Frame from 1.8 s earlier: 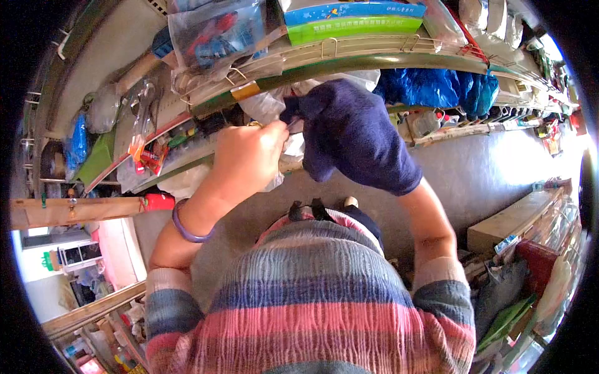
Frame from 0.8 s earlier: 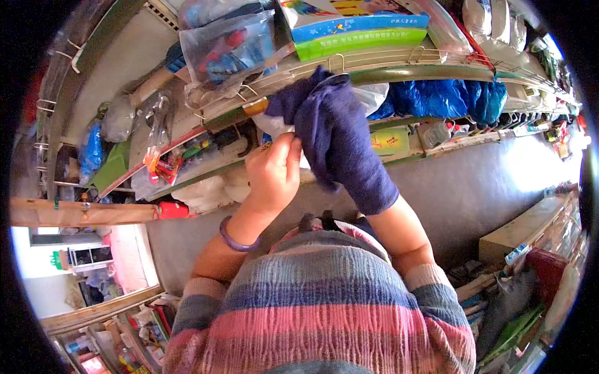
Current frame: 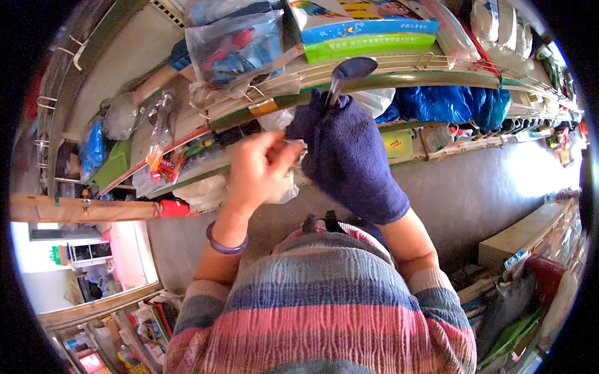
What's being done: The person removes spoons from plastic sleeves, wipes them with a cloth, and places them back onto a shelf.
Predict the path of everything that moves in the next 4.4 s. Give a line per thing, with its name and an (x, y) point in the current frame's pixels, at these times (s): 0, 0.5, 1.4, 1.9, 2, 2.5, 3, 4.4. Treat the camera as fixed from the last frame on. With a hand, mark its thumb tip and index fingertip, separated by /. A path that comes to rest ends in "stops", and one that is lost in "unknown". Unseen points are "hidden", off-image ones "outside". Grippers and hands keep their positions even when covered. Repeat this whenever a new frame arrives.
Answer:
dark blue cloth: (346, 154) (340, 154) (346, 171) (359, 199) (366, 204) (369, 213) (389, 219) (397, 145)
metal spoon: (334, 91) (295, 178) (171, 128) (170, 117) (172, 117) (161, 117) hidden hidden
left hand: (296, 141)/(293, 143) (317, 155)/(304, 140) (163, 123)/(164, 121) (168, 117)/(161, 109) (167, 112)/(158, 105) (228, 76)/(231, 71) (187, 58)/(186, 58) (322, 152)/(314, 147)
right hand: (309, 138)/(311, 118) (299, 148)/(299, 127) (325, 157)/(323, 145) (332, 187)/(354, 169) (336, 191)/(361, 176) (339, 193)/(373, 182) (369, 198)/(385, 192) (359, 129)/(372, 106)

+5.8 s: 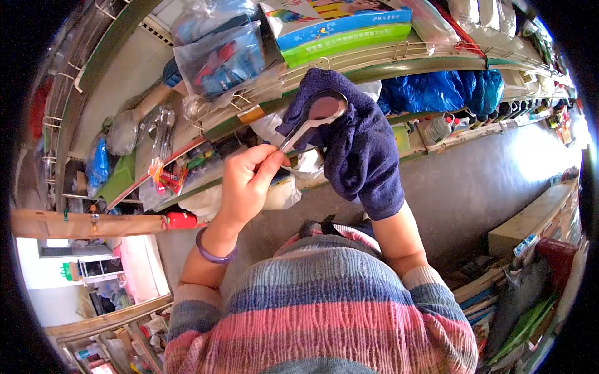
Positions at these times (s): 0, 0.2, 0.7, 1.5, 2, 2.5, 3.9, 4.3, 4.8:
dark blue cloth: (360, 145) (360, 146) (333, 159) (313, 173) (318, 178) (320, 187) (345, 214) (353, 205) (342, 185)
metal spoon: (302, 130) (294, 134) (298, 125) (291, 104) (263, 116) (257, 135) (161, 132) hidden hidden
metal spoon: hidden hidden hidden hidden hidden hidden hidden (211, 68) (273, 114)
left hand: (280, 154)/(284, 163) (273, 156)/(275, 164) (284, 154)/(284, 153) (256, 141)/(258, 118) (263, 122)/(271, 124) (240, 124)/(248, 124) (210, 95)/(206, 93) (193, 85)/(196, 83) (253, 135)/(263, 148)
right hand: (312, 130)/(315, 88) (327, 122)/(317, 92) (290, 149)/(298, 130) (267, 151)/(259, 140) (281, 184)/(268, 164) (277, 177)/(277, 173) (331, 196)/(338, 191) (334, 185)/(345, 174) (323, 168)/(327, 149)

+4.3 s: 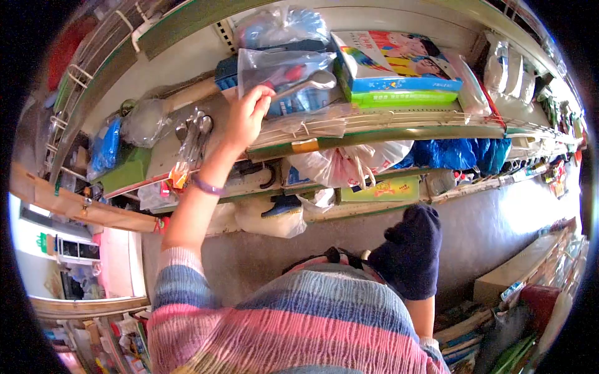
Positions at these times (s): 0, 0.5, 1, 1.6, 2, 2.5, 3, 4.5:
dark blue cloth: (410, 252) (406, 235) (408, 222) (427, 222) (399, 235) (408, 235) (420, 226) (420, 210)
metal spoon: (295, 89) (370, 165) (360, 198) (379, 223) (379, 227) (380, 232) (398, 195) (396, 212)
left hand: (270, 99)/(271, 98) (339, 176)/(345, 191) (336, 206)/(342, 217) (355, 230)/(350, 231) (366, 235)/(353, 239) (368, 237)/(355, 239) (362, 208)/(355, 213) (371, 220)/(365, 224)
right hand: (394, 234)/(409, 226) (393, 219)/(400, 203) (406, 214)/(413, 193) (400, 214)/(405, 197) (381, 236)/(374, 210) (382, 226)/(394, 200) (400, 208)/(403, 198) (392, 208)/(390, 181)

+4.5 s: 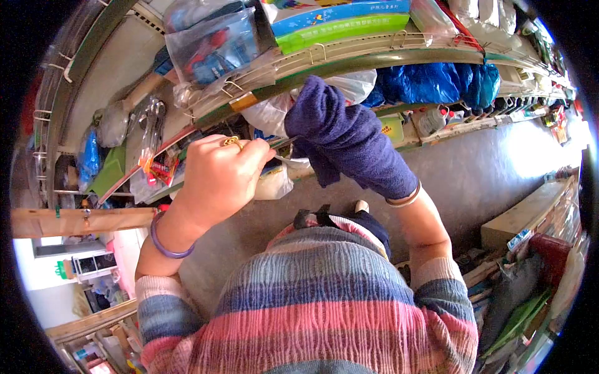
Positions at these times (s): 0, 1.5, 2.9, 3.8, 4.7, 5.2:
dark blue cloth: (346, 138) (335, 139) (330, 180) (376, 198) (362, 164) (360, 113)
metal spoon: (285, 142) (303, 126) (153, 123) (149, 120) hidden hidden
metal spoon: hidden hidden hidden hidden (213, 39) (293, 118)
left hand: (267, 157)/(256, 162) (294, 164)/(298, 169) (152, 127)/(152, 128) (248, 57)/(248, 55) (180, 41)/(184, 41) (262, 137)/(272, 140)
right hand: (308, 142)/(296, 111) (298, 123)/(298, 111) (298, 161)/(317, 157) (352, 176)/(362, 174) (335, 151)/(347, 136) (326, 95)/(331, 79)

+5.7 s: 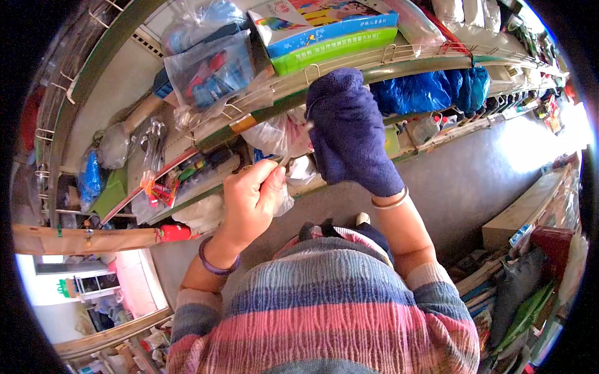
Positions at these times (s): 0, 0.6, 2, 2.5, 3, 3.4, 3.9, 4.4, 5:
dark blue cloth: (348, 131) (377, 110) (346, 158) (335, 152) (328, 145) (320, 159) (330, 158) (314, 173) (307, 174)
metal spoon: (292, 150) (255, 122) (300, 144) (303, 143) (312, 114) (307, 110) (294, 114) (278, 134) (261, 138)
left hand: (282, 170)/(278, 177) (240, 162)/(245, 170) (284, 168)/(284, 178) (291, 167)/(290, 173) (291, 164)/(292, 174) (288, 159)/(289, 174) (279, 152)/(284, 140) (272, 130)/(266, 143) (249, 124)/(245, 144)
right hand: (319, 128)/(319, 102) (348, 88)/(357, 80) (319, 149)/(321, 133) (305, 150)/(300, 140) (297, 136)/(296, 126) (289, 154)/(285, 145) (298, 157)/(298, 153) (287, 175)/(280, 165) (275, 180)/(276, 172)

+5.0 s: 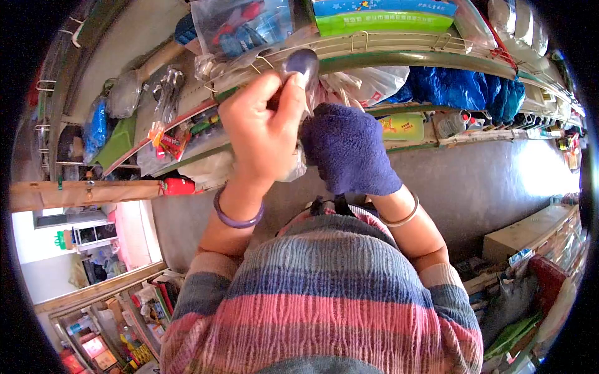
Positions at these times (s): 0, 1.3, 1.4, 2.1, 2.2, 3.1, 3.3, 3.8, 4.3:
dark blue cloth: (348, 150) (344, 153) (342, 153) (343, 135) (345, 140) (361, 142) (375, 112) (382, 107) (381, 108)
metal spoon: (305, 98) (275, 96) (274, 96) (313, 143) (317, 151) (281, 77) (330, 113) stops
left hand: (297, 79)/(287, 101) (241, 62)/(241, 85) (241, 62)/(240, 87) (294, 77)/(278, 106) (296, 78)/(281, 107) (286, 77)/(293, 103) (337, 129)/(333, 149) (335, 135)/(325, 156) (334, 132)/(326, 152)
right hand: (311, 149)/(313, 140) (308, 158)/(303, 144) (309, 151)/(304, 138) (296, 133)/(296, 124) (302, 142)/(302, 133) (328, 135)/(327, 122) (332, 100)/(336, 87) (340, 98)/(342, 92) (340, 96)/(336, 86)

